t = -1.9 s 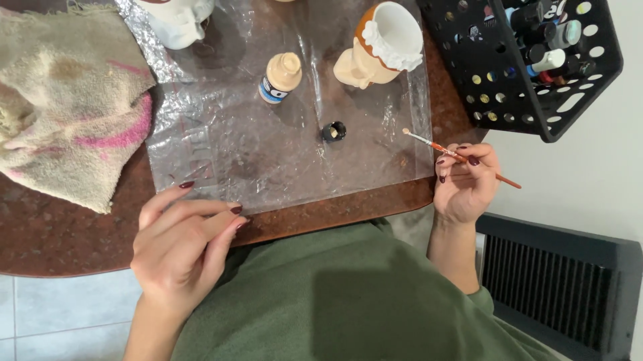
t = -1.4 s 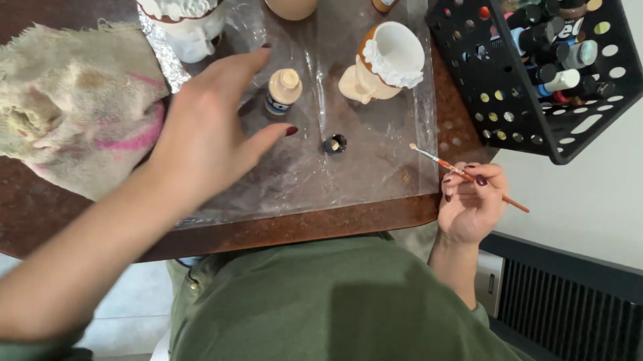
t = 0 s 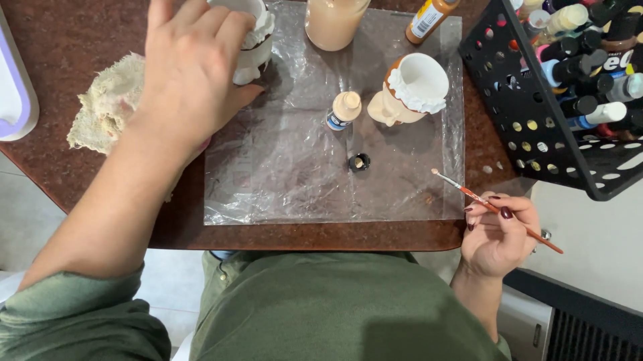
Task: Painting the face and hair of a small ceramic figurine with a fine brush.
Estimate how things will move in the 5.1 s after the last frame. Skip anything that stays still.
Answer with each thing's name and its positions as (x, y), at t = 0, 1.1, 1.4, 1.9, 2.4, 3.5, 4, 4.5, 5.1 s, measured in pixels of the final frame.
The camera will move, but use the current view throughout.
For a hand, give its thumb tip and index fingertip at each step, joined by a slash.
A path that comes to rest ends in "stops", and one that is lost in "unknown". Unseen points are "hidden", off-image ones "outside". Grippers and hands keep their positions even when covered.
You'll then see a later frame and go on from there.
brown-haired ceramic figurine: (244, 42) (260, 150) (263, 145) (243, 191) (219, 189) (267, 193) (277, 190) (279, 189) (280, 186)
orange-handled paintbrush: (497, 211) (496, 207) (498, 205) (503, 210) (550, 227) (530, 252) (439, 164) (434, 163) (491, 207)
left hand: (248, 86)/(241, 39) (276, 185)/(253, 126) (276, 184)/(251, 128) (220, 235)/(214, 151) (137, 208)/(208, 144) (282, 235)/(225, 191) (293, 221)/(244, 189) (297, 221)/(247, 189) (296, 215)/(255, 187)
right hand: (508, 214)/(493, 206) (507, 209)/(493, 201) (510, 208)/(497, 198) (512, 211)/(498, 209) (544, 244)/(551, 228) (551, 293)/(524, 230) (415, 156)/(402, 162) (405, 155)/(395, 162) (463, 191)/(484, 173)

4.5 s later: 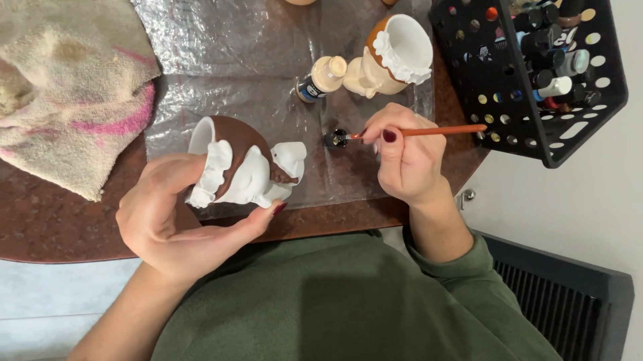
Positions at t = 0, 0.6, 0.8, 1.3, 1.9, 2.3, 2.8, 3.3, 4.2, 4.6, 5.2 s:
brown-haired ceramic figurine: (243, 164) (239, 163) (234, 171) (236, 166) (237, 170) (228, 166) (237, 170) (240, 169) (247, 169) (237, 169) (234, 169)
orange-handled paintbrush: (414, 131) (485, 179) (367, 218) (348, 237) (347, 237) (467, 163) (429, 150) (447, 126) (471, 143) (357, 173) (346, 173)
left hand: (268, 201)/(205, 166) (268, 194)/(217, 164) (266, 202)/(215, 167) (266, 201)/(218, 164) (265, 205)/(221, 168) (262, 193)/(209, 162) (270, 197)/(213, 167) (271, 198)/(218, 167) (274, 194)/(226, 157) (270, 200)/(222, 159) (267, 201)/(219, 160)
right hand: (385, 123)/(372, 130) (457, 163)/(478, 144) (342, 195)/(346, 190) (318, 212)/(312, 204) (319, 211)/(313, 199) (430, 154)/(427, 146) (371, 142)/(369, 143) (390, 133)/(388, 133) (476, 138)/(453, 149) (345, 178)/(330, 169) (329, 178)/(318, 168)

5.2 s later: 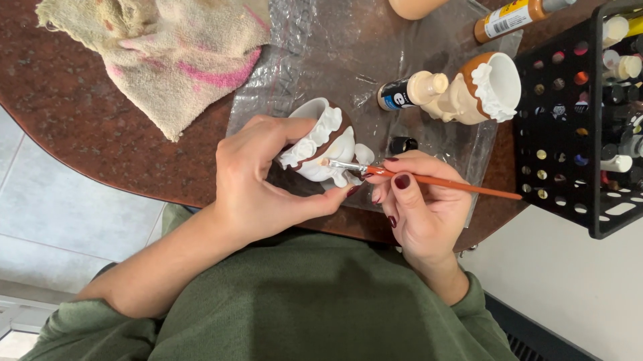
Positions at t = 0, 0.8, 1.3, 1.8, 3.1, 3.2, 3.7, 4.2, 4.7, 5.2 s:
orange-handled paintbrush: (422, 178) (433, 229) (431, 220) (445, 245) (407, 255) (407, 253) (404, 246) (391, 253) (391, 261) (390, 261)
left hand: (340, 182)/(316, 129) (342, 180)/(317, 134) (342, 181)/(316, 135) (341, 182)/(320, 132) (347, 173)/(313, 135) stops
right hand: (404, 178)/(393, 166) (400, 208)/(411, 196) (398, 199)/(406, 189) (408, 211)/(414, 201) (369, 214)/(377, 202) (369, 212)/(376, 198) (368, 211)/(376, 197) (352, 215)/(356, 204) (350, 219)/(350, 210) (351, 216)/(352, 211)

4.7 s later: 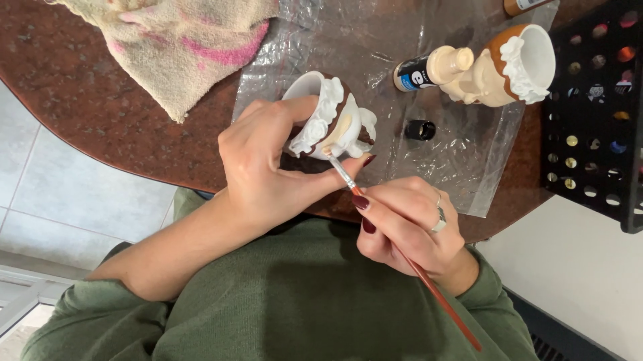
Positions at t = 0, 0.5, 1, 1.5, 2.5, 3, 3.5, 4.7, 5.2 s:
brown-haired ceramic figurine: (330, 118) (328, 117) (335, 118) (351, 126) (356, 135) (356, 140) (354, 139) (342, 131) (340, 130)
orange-handled paintbrush: (404, 251) (404, 251) (477, 238) (518, 206) (532, 210) (510, 223) (510, 238) (441, 268) (448, 269)
left hand: (359, 152)/(321, 106) (358, 153)/(322, 105) (360, 160)/(326, 111) (366, 168)/(339, 120) (370, 178)/(347, 131) (368, 184)/(348, 132) (366, 185)/(343, 129) (366, 172)/(330, 131) (364, 170)/(332, 127)
right hand: (361, 205)/(362, 196) (363, 202)/(364, 197) (406, 208)/(400, 192) (452, 179)/(443, 161) (485, 186)/(474, 175) (467, 198)/(459, 186) (456, 210)/(449, 196) (393, 216)/(401, 204) (391, 225)/(399, 213)

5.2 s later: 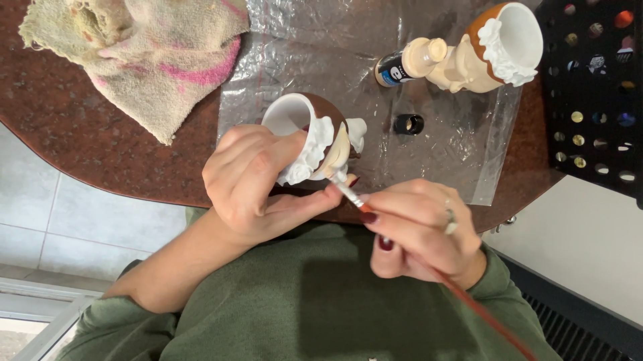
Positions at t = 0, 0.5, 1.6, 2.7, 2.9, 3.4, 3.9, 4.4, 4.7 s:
brown-haired ceramic figurine: (313, 138) (314, 137) (316, 138) (322, 144) (320, 144) (320, 144) (335, 192) (329, 195) (328, 196)
orange-handled paintbrush: (433, 268) (431, 255) (454, 264) (468, 229) (469, 222) (520, 209) (526, 141) (486, 193) (476, 199)
left hand: (344, 175)/(302, 138) (343, 172)/(300, 138) (345, 172)/(305, 137) (340, 186)/(297, 134) (339, 187)/(295, 133) (336, 191)/(294, 129) (319, 217)/(323, 147) (315, 225)/(325, 160) (314, 224)/(324, 161)
right hand: (375, 227)/(380, 215) (379, 213)/(383, 203) (392, 218)/(396, 205) (427, 202)/(422, 187) (427, 200)/(421, 188) (468, 196)/(458, 185) (479, 161)/(454, 149) (445, 204)/(431, 181) (424, 214)/(413, 190)

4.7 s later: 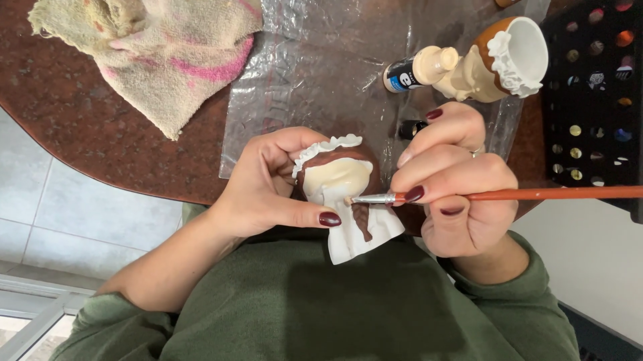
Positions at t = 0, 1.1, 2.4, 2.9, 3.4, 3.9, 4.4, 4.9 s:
brown-haired ceramic figurine: (342, 193) (340, 192) (340, 191) (339, 191) (338, 192) (340, 168) (357, 159) (346, 129)
orange-handled paintbrush: (496, 195) (500, 201) (506, 190) (508, 181) (524, 158) (537, 190) (529, 194) (535, 220)
left hand: (327, 219)/(339, 158) (327, 217)/(338, 158) (326, 216)/(337, 156) (325, 217)/(338, 157) (324, 219)/(336, 156) (325, 217)/(321, 131) (348, 218)/(322, 132) (365, 169)/(326, 131)
right hand: (445, 207)/(431, 185) (445, 211)/(430, 186) (461, 201)/(446, 176) (465, 189)/(455, 169) (478, 169)/(460, 152) (434, 239)/(497, 181) (394, 203)/(495, 180) (475, 191)/(478, 171)

